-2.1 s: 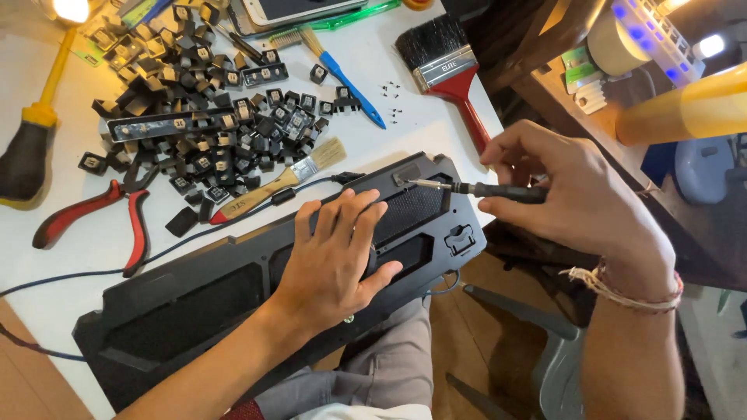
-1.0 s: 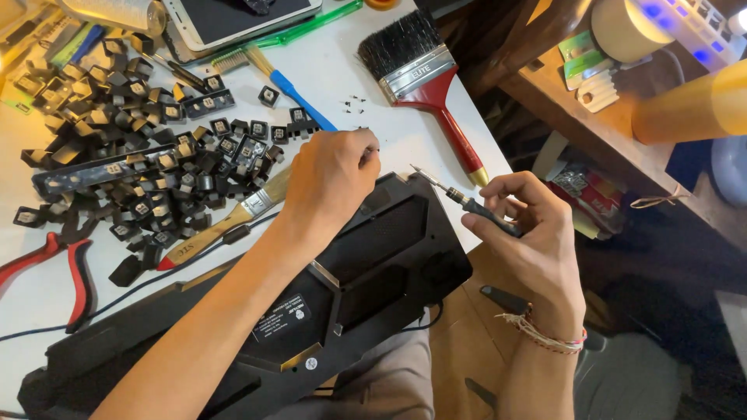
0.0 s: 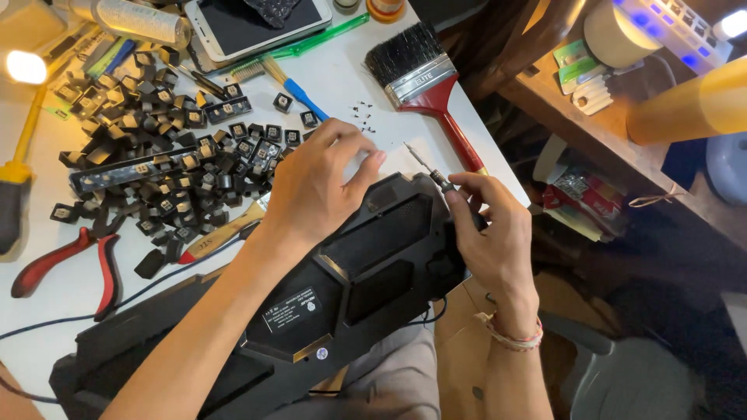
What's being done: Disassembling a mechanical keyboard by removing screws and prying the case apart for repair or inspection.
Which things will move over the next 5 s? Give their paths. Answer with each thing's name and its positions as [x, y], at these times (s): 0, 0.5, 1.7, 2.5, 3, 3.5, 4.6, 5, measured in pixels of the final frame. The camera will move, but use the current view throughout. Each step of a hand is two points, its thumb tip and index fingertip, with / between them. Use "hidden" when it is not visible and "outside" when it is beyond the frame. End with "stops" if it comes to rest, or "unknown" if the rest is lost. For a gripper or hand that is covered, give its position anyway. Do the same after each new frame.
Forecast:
black keyboard: [274, 309] [276, 313] [272, 312] [227, 352] [232, 380] [232, 373] [268, 315] [270, 315]
black precision screwdriver: [447, 188] [432, 179] [491, 245] [510, 269] [552, 276] [550, 282] [493, 265] [506, 269]
left hand: [368, 153]/[369, 150] outside [373, 236]/[353, 202] [400, 291]/[404, 291] [414, 337]/[412, 322] [404, 317]/[406, 315] [401, 254]/[396, 223] [429, 304]/[425, 264]
right hand: [451, 191]/[451, 176] [442, 190]/[440, 177] [440, 264]/[473, 269] [452, 289]/[486, 299] [475, 271]/[511, 278] [480, 280]/[513, 280] [506, 282]/[497, 259] [516, 286]/[502, 256]

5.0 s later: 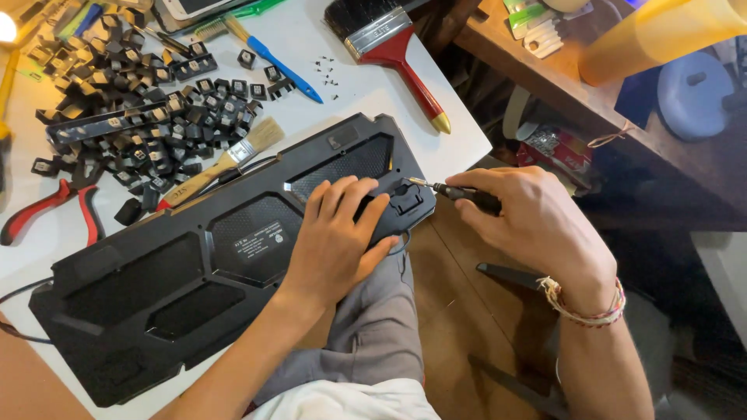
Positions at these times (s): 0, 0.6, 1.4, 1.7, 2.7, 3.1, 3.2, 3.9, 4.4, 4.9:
black precision screwdriver: [455, 192] [439, 170] [408, 164] [402, 163] [365, 165] hidden hidden hidden hidden hidden
left hand: [392, 240]/[383, 198] [397, 234]/[386, 184] [397, 234]/[385, 183] [398, 235]/[384, 185] [377, 167]/[367, 173] [377, 168]/[374, 168] [377, 170]/[374, 168] [382, 159]/[375, 154] [397, 158]/[388, 150] [393, 163]/[383, 151]
right hand: [463, 205]/[453, 183] [458, 180]/[438, 177] [441, 166]/[445, 161] [442, 161]/[438, 158] [356, 112]/[373, 78] [365, 125]/[375, 84] [365, 119]/[373, 80] [359, 113]/[378, 79] [367, 117]/[385, 82] [366, 115]/[389, 91]

